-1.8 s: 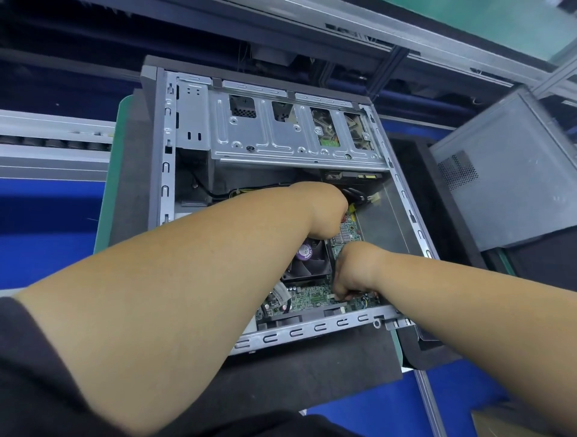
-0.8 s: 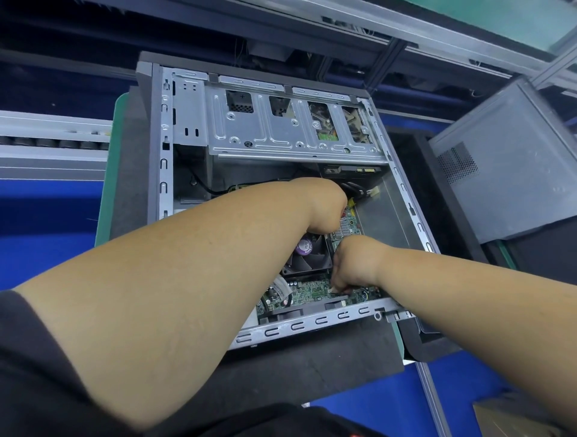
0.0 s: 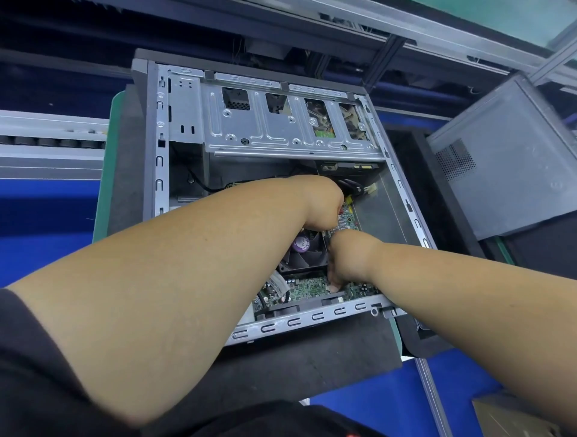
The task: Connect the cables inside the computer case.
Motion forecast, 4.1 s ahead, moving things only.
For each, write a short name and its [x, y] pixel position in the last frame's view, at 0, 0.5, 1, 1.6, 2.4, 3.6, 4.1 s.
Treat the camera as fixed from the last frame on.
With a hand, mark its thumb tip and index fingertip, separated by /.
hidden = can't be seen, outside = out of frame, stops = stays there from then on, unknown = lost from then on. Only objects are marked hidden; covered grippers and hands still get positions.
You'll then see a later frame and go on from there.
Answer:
black SATA power cable with white tag: hidden hidden hidden hidden [487, 208] [447, 162] [576, 158]
left hand: [328, 213]/[326, 215] [328, 212]/[326, 215] [327, 212]/[325, 214] [340, 217]/[345, 213] [451, 209]/[466, 217] [447, 187]/[458, 173] [458, 190]/[447, 157]
right hand: [329, 290]/[338, 275] [325, 289]/[336, 263] [333, 248]/[342, 244] [387, 193]/[378, 199] [465, 212]/[460, 224] [430, 153]/[415, 147] [540, 126]/[544, 115]

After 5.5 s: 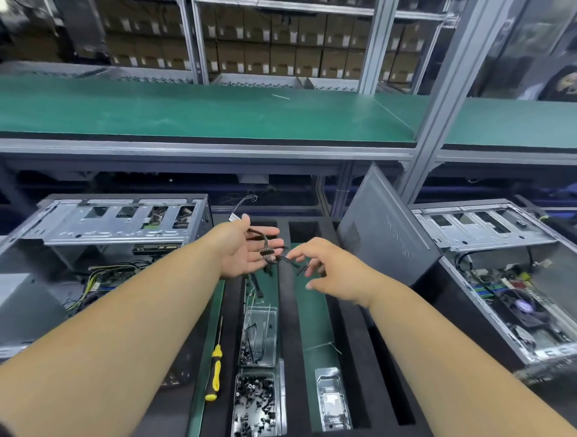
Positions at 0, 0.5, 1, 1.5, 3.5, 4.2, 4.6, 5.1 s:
black SATA power cable with white tag: [268, 250] [215, 243] [55, 247] outside [67, 240] [49, 240] [47, 251] [84, 281]
left hand: [245, 216]/[275, 236] [207, 202]/[237, 220] [75, 208]/[100, 209] [28, 265]/[50, 241] [80, 242]/[74, 264] [95, 247]/[79, 267] [98, 256]/[78, 274] [45, 226]/[55, 236]
right hand: [307, 285]/[283, 260] [243, 232]/[245, 233] [111, 206]/[134, 220] [95, 245]/[71, 258] [172, 247]/[174, 258] [108, 247]/[121, 219] [124, 254]/[122, 247] [125, 269]/[121, 273]

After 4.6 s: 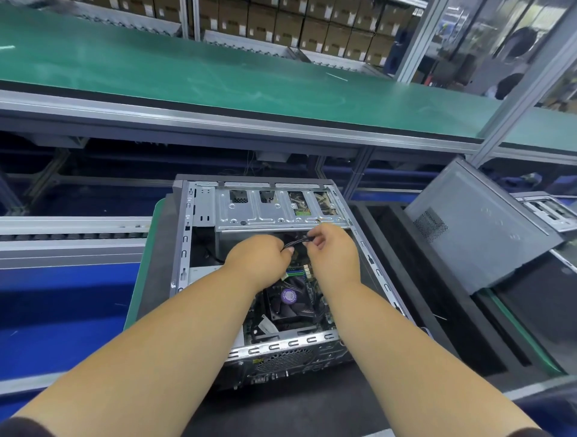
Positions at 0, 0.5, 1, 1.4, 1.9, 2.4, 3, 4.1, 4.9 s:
black SATA power cable with white tag: [296, 242] [306, 269] [283, 270] [288, 266] [280, 261] [284, 262] [283, 257] [283, 262] [282, 265]
left hand: [290, 244]/[274, 262] [237, 213]/[253, 224] [252, 221]/[262, 237] [279, 257]/[272, 251] [277, 253]/[267, 259] [275, 255]/[272, 254] [279, 251]/[269, 254] [273, 253]/[271, 246] [275, 255]/[268, 245]
right hand: [309, 242]/[308, 234] [287, 255]/[287, 259] [280, 262]/[287, 256] [283, 262]/[286, 259] [287, 256]/[282, 252] [306, 269]/[304, 271] [304, 269]/[301, 272] [305, 268]/[308, 275] [304, 263]/[302, 271]

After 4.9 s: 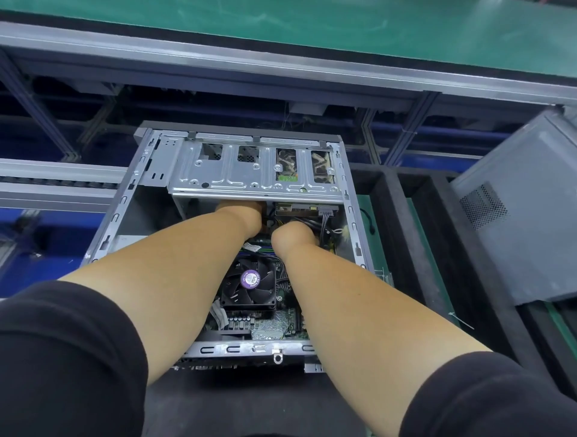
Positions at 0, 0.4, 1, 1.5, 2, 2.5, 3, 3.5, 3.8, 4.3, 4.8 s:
black SATA power cable with white tag: [263, 237] [260, 239] [272, 245] hidden hidden hidden hidden hidden hidden hidden hidden
black SATA data cable with metal clips: [369, 219] [369, 219] [369, 219] [369, 219] [369, 219] [358, 222] [362, 225] [359, 224] [360, 227] [401, 175] [306, 198]
left hand: [260, 224]/[256, 212] [257, 220]/[261, 215] [279, 209]/[273, 213] [362, 190]/[373, 195] [369, 195]/[377, 194] [345, 202]/[358, 197] [360, 205]/[374, 199] [348, 215]/[363, 209] [344, 219]/[359, 214] [379, 205]/[400, 201] [251, 138]/[299, 167]
right hand: [289, 239]/[284, 248] [277, 238]/[275, 238] [286, 207]/[274, 212] [398, 202]/[391, 204] [378, 243]/[371, 236] [361, 237]/[355, 232] [373, 227]/[360, 217] [361, 233]/[352, 231] [365, 235]/[350, 227] [395, 182]/[397, 162] [338, 210]/[324, 202]

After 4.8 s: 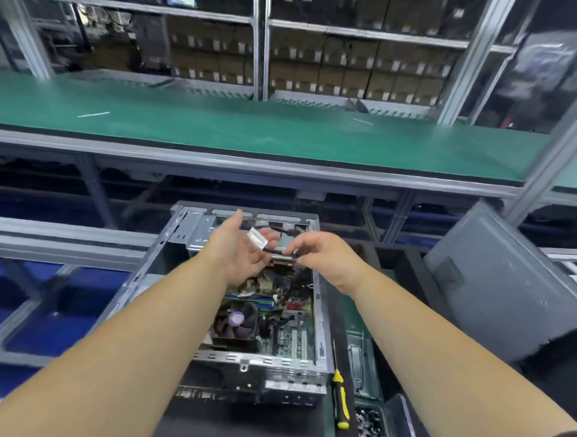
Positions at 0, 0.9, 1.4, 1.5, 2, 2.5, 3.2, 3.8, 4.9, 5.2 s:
black SATA data cable with metal clips: [275, 251] [229, 260] [222, 253] [221, 251] [223, 248] [223, 266] [223, 275] [243, 308] [244, 304] [244, 302]
left hand: [242, 212]/[273, 232] [220, 245]/[228, 247] [226, 238]/[232, 242] [228, 238]/[232, 242] [234, 239]/[239, 241] [234, 240]/[234, 245] [248, 283]/[255, 269] [248, 251]/[253, 248] [251, 261]/[252, 271] [249, 261]/[252, 270]
right hand: [299, 262]/[285, 254] [282, 221]/[257, 223] [270, 226]/[243, 243] [261, 234]/[243, 246] [255, 238]/[243, 244] [278, 234]/[255, 240] [253, 266]/[251, 256] [280, 279]/[265, 283] [292, 275]/[281, 278] [291, 272]/[282, 278]

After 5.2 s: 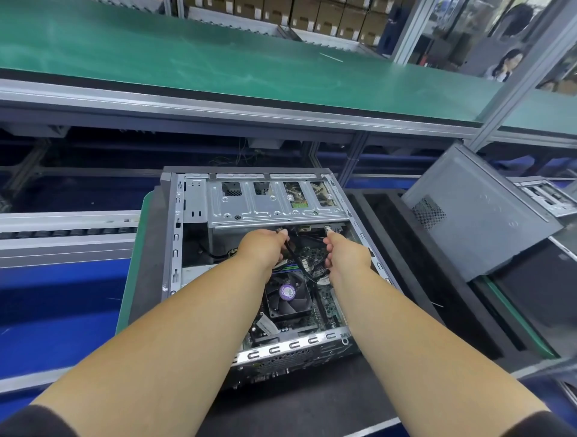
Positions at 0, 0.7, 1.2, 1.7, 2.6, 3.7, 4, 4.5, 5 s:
black SATA data cable with metal clips: [309, 276] [309, 276] [309, 277] [311, 279] [316, 285] [314, 293] stops
left hand: [284, 229]/[287, 239] [284, 228]/[287, 238] [284, 228]/[286, 236] [292, 228]/[296, 237] [305, 243]/[317, 241] [312, 254]/[305, 268] [312, 252]/[306, 264] stops
right hand: [326, 234]/[321, 241] [327, 237]/[322, 243] [328, 235]/[321, 240] [327, 235]/[319, 242] [304, 233]/[307, 227] [322, 236]/[310, 246] [328, 232]/[319, 241] stops

